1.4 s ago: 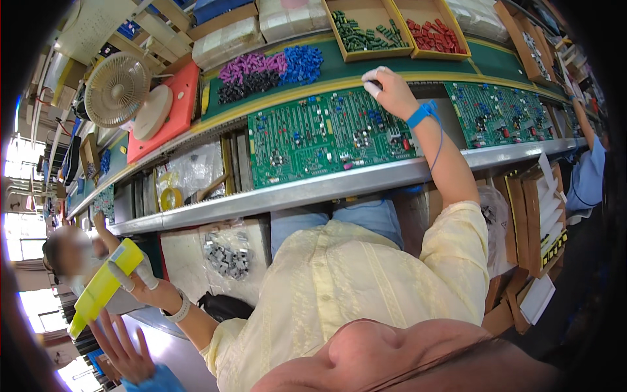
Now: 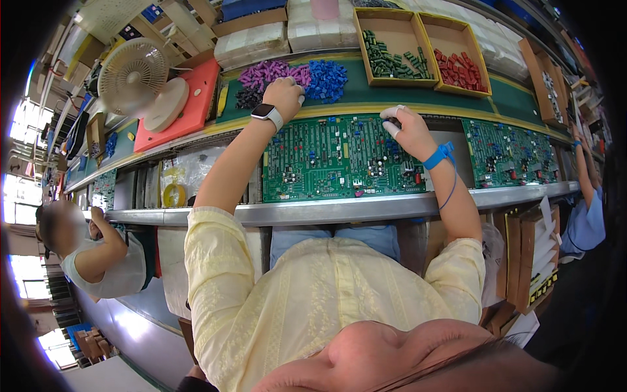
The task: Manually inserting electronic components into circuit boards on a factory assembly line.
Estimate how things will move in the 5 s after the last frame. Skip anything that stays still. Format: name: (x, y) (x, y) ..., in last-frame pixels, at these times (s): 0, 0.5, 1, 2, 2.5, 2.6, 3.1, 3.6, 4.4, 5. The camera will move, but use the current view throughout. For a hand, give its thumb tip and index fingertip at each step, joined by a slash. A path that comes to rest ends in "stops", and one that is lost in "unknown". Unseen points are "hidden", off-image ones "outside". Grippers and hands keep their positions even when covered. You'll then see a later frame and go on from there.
small black capacitor: (391, 122) (323, 150) (319, 142) hidden hidden hidden hidden hidden hidden hidden
small blue capacitor: hidden hidden hidden hidden hidden (335, 91) (323, 112) (322, 118) (316, 123) (310, 141)
left hand: (301, 97)/(301, 93) (305, 101)/(304, 94) (291, 119)/(294, 113) (299, 137)/(300, 131) (307, 147)/(307, 143) (306, 147)/(306, 143) (307, 148)/(306, 144) (308, 147)/(307, 145) (272, 109)/(268, 103) (254, 104)/(251, 100)
right hand: (387, 124)/(384, 116) (325, 155)/(319, 149) (322, 145)/(317, 142) (329, 117)/(326, 113) (339, 96)/(339, 91) (336, 95)/(338, 91) (326, 113)/(325, 107) (327, 118)/(325, 114) (321, 127)/(318, 123) (315, 142)/(311, 139)

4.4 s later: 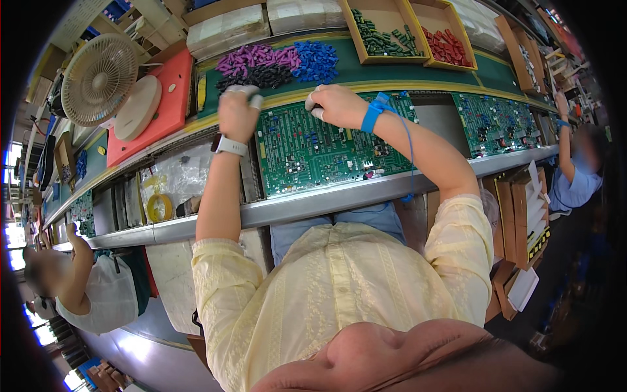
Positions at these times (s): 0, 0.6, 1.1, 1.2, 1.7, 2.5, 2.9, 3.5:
small blue capacitor: (311, 108) (304, 127) hidden hidden hidden hidden hidden hidden
small black capacitor: hidden hidden (241, 96) (255, 116) (284, 153) (289, 156) hidden hidden
left hand: (260, 97)/(255, 91) (237, 94)/(233, 90) (250, 92)/(249, 87) (264, 115)/(266, 107) (284, 156)/(289, 149) (286, 158)/(293, 153) (254, 110)/(261, 100) (215, 66)/(221, 64)
right hand: (316, 111)/(312, 108) (310, 127)/(305, 125) (311, 122)/(302, 117) (333, 89)/(326, 83) (434, 57)/(434, 52) (434, 50)/(433, 50) (434, 55)/(429, 48) (440, 53)/(436, 48)

